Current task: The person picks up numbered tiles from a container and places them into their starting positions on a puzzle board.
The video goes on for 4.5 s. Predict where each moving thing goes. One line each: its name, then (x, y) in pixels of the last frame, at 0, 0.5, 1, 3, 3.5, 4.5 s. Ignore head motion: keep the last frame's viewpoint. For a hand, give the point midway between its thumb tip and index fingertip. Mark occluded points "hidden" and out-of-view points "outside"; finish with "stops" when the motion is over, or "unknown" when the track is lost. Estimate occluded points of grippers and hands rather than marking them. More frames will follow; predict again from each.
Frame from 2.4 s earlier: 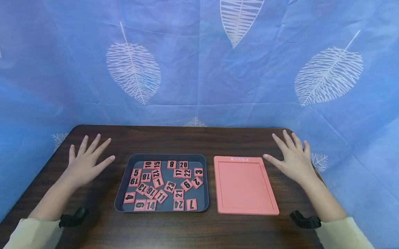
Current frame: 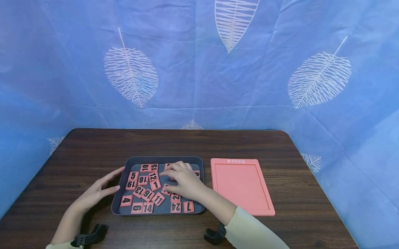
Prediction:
pink number 1 tile: (155, 185) (155, 185) (156, 186) (204, 172) (220, 171) (220, 169)
right hand: (166, 182) (161, 185) (160, 186) (209, 174) (225, 172) (224, 169)

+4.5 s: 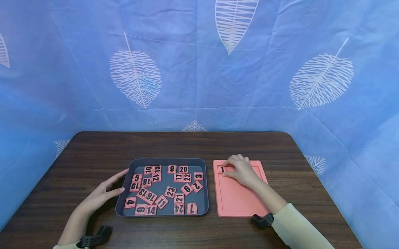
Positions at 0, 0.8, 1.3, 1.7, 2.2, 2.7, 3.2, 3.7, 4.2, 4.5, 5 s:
pink number 2 tile: (197, 187) (197, 187) (197, 187) (197, 187) (196, 186) (197, 187) (199, 181) (218, 178) (232, 175) (233, 173) (232, 171)
right hand: (227, 170) (223, 168) (205, 183) (200, 190) (200, 191) (202, 190) (204, 183) (225, 179) (238, 175) (238, 172) (237, 169)

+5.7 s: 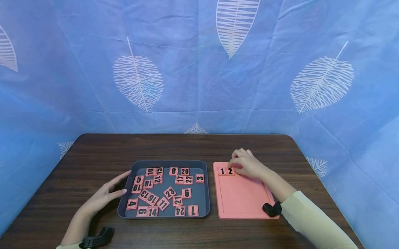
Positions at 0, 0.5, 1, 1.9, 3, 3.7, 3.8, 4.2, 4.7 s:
pink number 3 tile: (200, 178) (200, 178) (200, 178) (200, 178) (201, 174) (221, 171) (225, 170) (235, 171) (240, 171)
right hand: (236, 169) (231, 168) (213, 176) (202, 180) (204, 176) (225, 172) (229, 171) (240, 172) (245, 173)

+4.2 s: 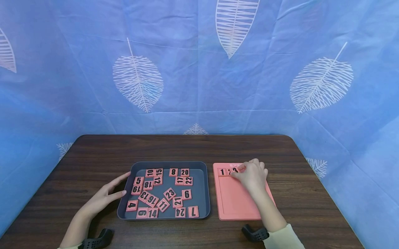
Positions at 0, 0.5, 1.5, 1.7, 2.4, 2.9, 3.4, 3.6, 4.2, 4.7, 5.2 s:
right hand: (239, 173) (245, 173) (245, 174) (245, 174) (233, 167) (207, 176) (178, 188) (168, 194) (143, 204) (137, 206) (136, 207)

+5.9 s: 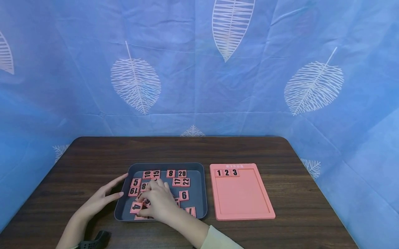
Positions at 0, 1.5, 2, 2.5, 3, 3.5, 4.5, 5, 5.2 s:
pink number 4 tile: (136, 207) (214, 191) (238, 181) (245, 177) (244, 175) (243, 173) stops
right hand: (142, 209) (220, 191) (244, 181) (250, 177) (250, 175) (248, 171) (247, 168) (224, 166) (210, 168)

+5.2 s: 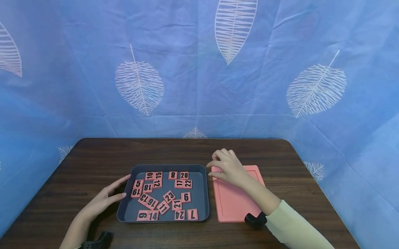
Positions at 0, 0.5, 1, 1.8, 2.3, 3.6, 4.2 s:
pink number 5 tile: (138, 183) (138, 183) (138, 183) (138, 183) (138, 183) (153, 182) (184, 183)
right hand: (213, 171) (179, 177) (154, 184) (144, 183) (144, 184) (160, 183) (192, 184)

